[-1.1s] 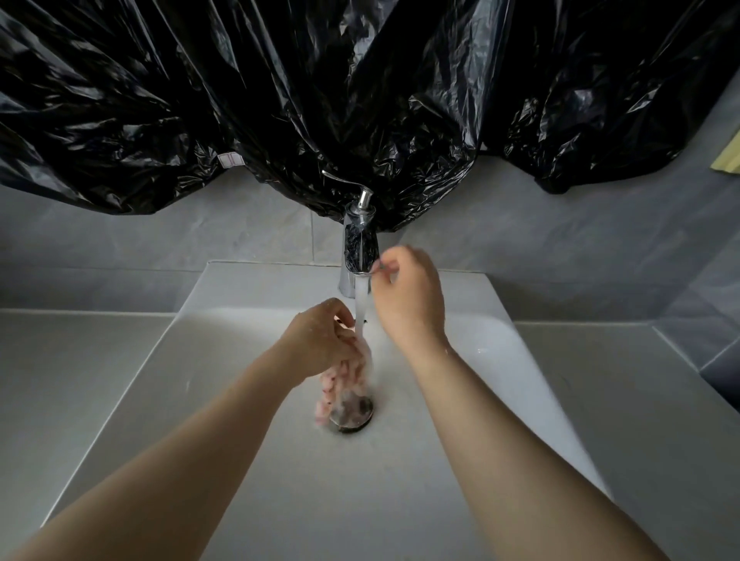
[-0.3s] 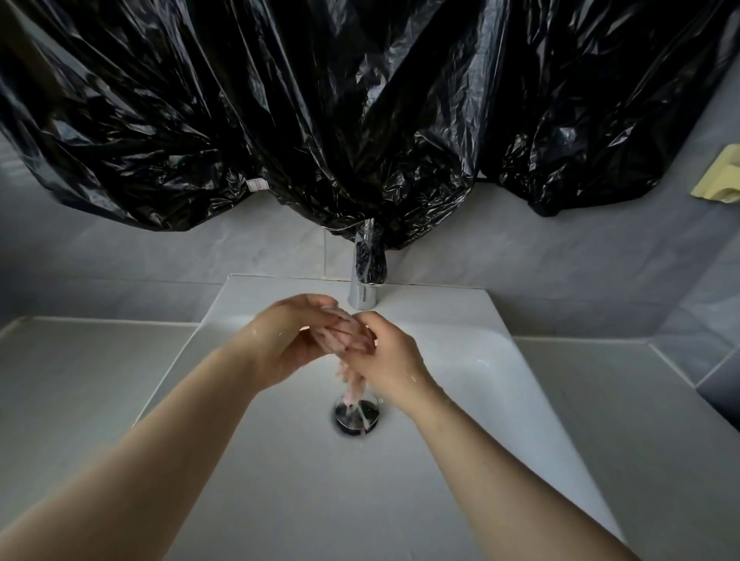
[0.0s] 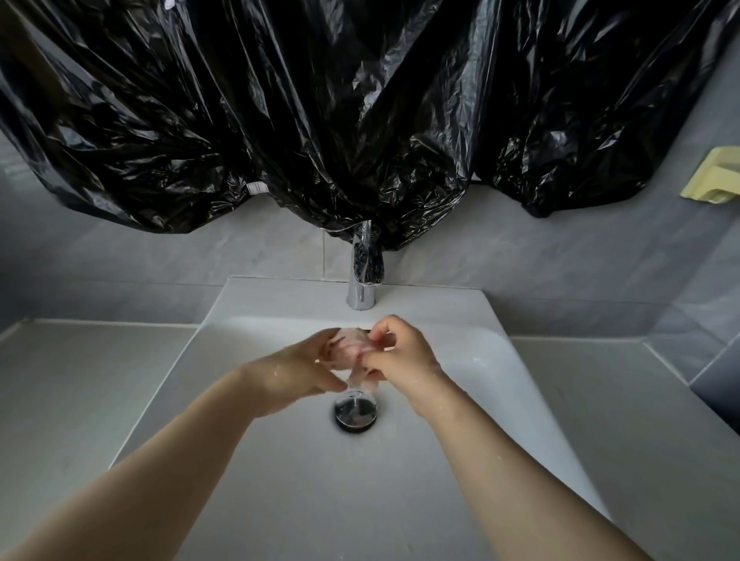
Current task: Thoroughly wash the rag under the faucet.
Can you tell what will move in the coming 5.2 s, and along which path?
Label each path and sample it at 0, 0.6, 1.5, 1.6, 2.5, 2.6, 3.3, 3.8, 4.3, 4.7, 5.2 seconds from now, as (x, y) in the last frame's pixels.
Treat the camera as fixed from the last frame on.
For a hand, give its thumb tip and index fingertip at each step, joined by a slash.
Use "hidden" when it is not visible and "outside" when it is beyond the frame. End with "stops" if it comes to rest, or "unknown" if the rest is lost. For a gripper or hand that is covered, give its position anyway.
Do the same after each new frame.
pink dotted rag: (351, 352) (346, 348) hidden hidden hidden hidden (369, 361) (379, 324) (352, 337) (384, 323) (338, 331)
left hand: (346, 393)/(364, 346) (354, 386)/(346, 372) (331, 354)/(344, 357) (334, 354)/(348, 351) (350, 361)/(355, 356) (344, 350)/(355, 349) (356, 383)/(354, 345) (360, 311)/(364, 318) (362, 280)/(353, 282) (380, 321)/(371, 321) (326, 265)/(327, 275)
right hand: (366, 361)/(370, 342) (380, 370)/(359, 332) (371, 365)/(363, 364) (369, 371)/(363, 374) (377, 361)/(374, 353) (380, 356)/(369, 350) (351, 367)/(358, 354) (400, 311)/(391, 306) (365, 291)/(366, 300) (376, 280)/(380, 283) (381, 356)/(383, 340)

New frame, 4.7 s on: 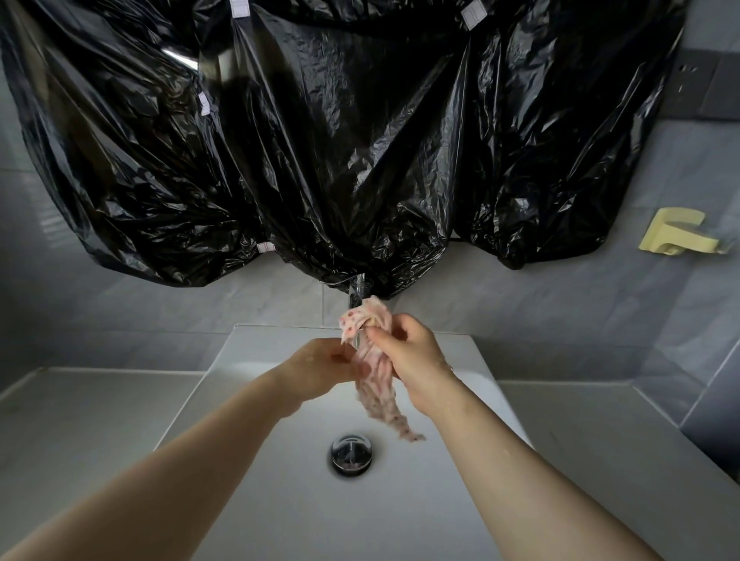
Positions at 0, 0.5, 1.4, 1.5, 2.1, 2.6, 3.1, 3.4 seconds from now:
pink dotted rag: (375, 364) (334, 372) (351, 396) (349, 400) (361, 390) (387, 389) (421, 348) (422, 343)
left hand: (371, 363)/(363, 363) (324, 314)/(324, 322) (277, 348)/(291, 333) (283, 355)/(299, 339) (304, 360)/(303, 370) (371, 370)/(382, 370) (402, 340)/(388, 332) (408, 371)/(411, 340)
right hand: (368, 327)/(370, 329) (372, 396)/(375, 381) (398, 354)/(412, 364) (391, 352)/(395, 353) (403, 358)/(414, 349) (394, 380)/(390, 384) (435, 351)/(445, 330) (428, 361)/(425, 345)

